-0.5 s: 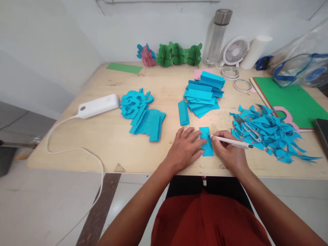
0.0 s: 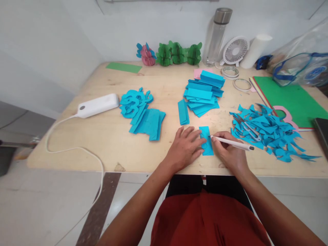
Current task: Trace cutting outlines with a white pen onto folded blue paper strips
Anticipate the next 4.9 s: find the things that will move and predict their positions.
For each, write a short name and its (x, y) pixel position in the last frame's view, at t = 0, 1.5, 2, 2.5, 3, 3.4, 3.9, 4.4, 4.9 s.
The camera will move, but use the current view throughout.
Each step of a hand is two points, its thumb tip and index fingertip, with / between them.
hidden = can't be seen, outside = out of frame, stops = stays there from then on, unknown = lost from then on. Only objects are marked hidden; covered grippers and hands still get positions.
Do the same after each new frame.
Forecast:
white pen: (233, 143) (232, 147) (232, 138) (233, 139) (235, 144) (238, 147) (238, 147) (239, 147) (241, 150)
right hand: (214, 138)/(214, 140) (213, 142)/(213, 143) (212, 140)/(213, 141) (213, 140)/(213, 142) (216, 142)/(216, 145) (218, 144)/(218, 147) (217, 145)/(218, 148) (218, 146)/(217, 148) (218, 143)/(218, 144)

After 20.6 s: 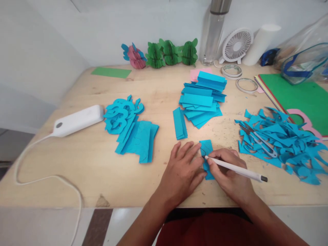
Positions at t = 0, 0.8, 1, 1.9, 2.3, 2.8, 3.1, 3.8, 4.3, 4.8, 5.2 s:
white pen: (236, 168) (242, 167) (241, 167) (246, 179) (242, 178) (241, 178) (242, 178) (241, 178) (239, 178) (238, 177) (241, 179)
right hand: (211, 158)/(209, 161) (215, 156)/(213, 158) (214, 157)/(213, 159) (217, 169)/(216, 170) (214, 170)/(212, 170) stops

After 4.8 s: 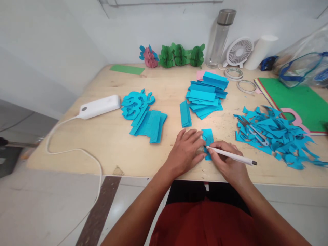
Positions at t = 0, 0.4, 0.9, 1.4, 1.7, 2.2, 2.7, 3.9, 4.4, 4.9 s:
white pen: (232, 155) (234, 156) (232, 156) (232, 155) (236, 155) (232, 156) (234, 156) (237, 157) stops
right hand: (210, 149)/(209, 150) (212, 149)/(210, 150) (211, 149)/(210, 150) (211, 149)/(209, 151) (213, 148)/(212, 150) (211, 149)/(210, 150) (213, 149)/(213, 151) (215, 149)/(215, 152) stops

